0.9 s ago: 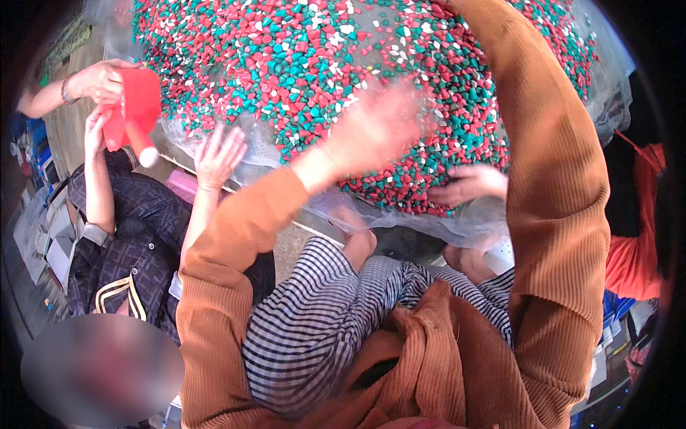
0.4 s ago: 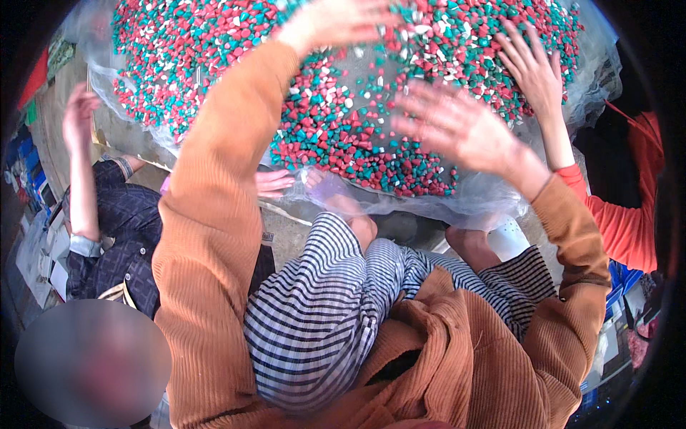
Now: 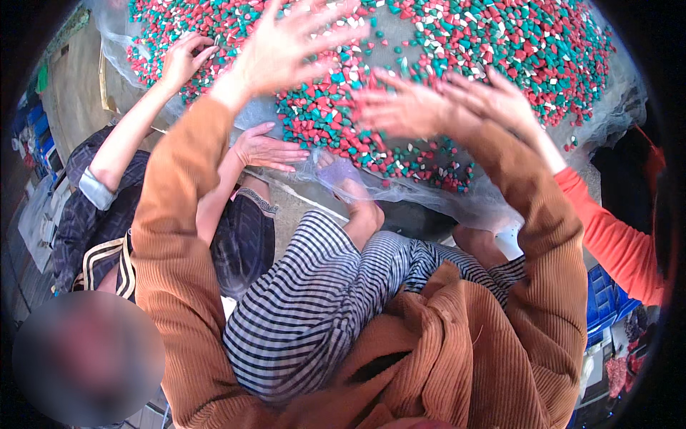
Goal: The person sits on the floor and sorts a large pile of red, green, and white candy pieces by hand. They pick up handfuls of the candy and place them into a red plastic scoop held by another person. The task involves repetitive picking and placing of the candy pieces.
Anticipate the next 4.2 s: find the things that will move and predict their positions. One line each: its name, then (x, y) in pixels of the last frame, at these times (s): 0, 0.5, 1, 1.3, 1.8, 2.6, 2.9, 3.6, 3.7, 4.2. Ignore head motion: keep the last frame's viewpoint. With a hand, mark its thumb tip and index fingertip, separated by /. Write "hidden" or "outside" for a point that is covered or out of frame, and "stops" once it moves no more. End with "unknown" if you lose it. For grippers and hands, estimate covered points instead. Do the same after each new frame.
pile of red, green and white candy: (375, 64) (378, 57) (388, 45) (406, 26) (419, 26) outside outside outside outside outside
left hand: (342, 56)/(375, 27) (333, 21)/(365, 7) outside (307, 121)/(308, 114) (319, 116)/(311, 104) (329, 87)/(334, 86) (296, 91)/(301, 87) (344, 138)/(326, 99) (362, 184)/(360, 145) outside
right hand: (394, 135)/(365, 127) outside (358, 140)/(325, 119) (357, 7)/outside (364, 100)/(341, 85) (338, 83)/(337, 76) outside (408, 161)/(414, 138) (406, 223)/(423, 190) (396, 190)/(406, 159)

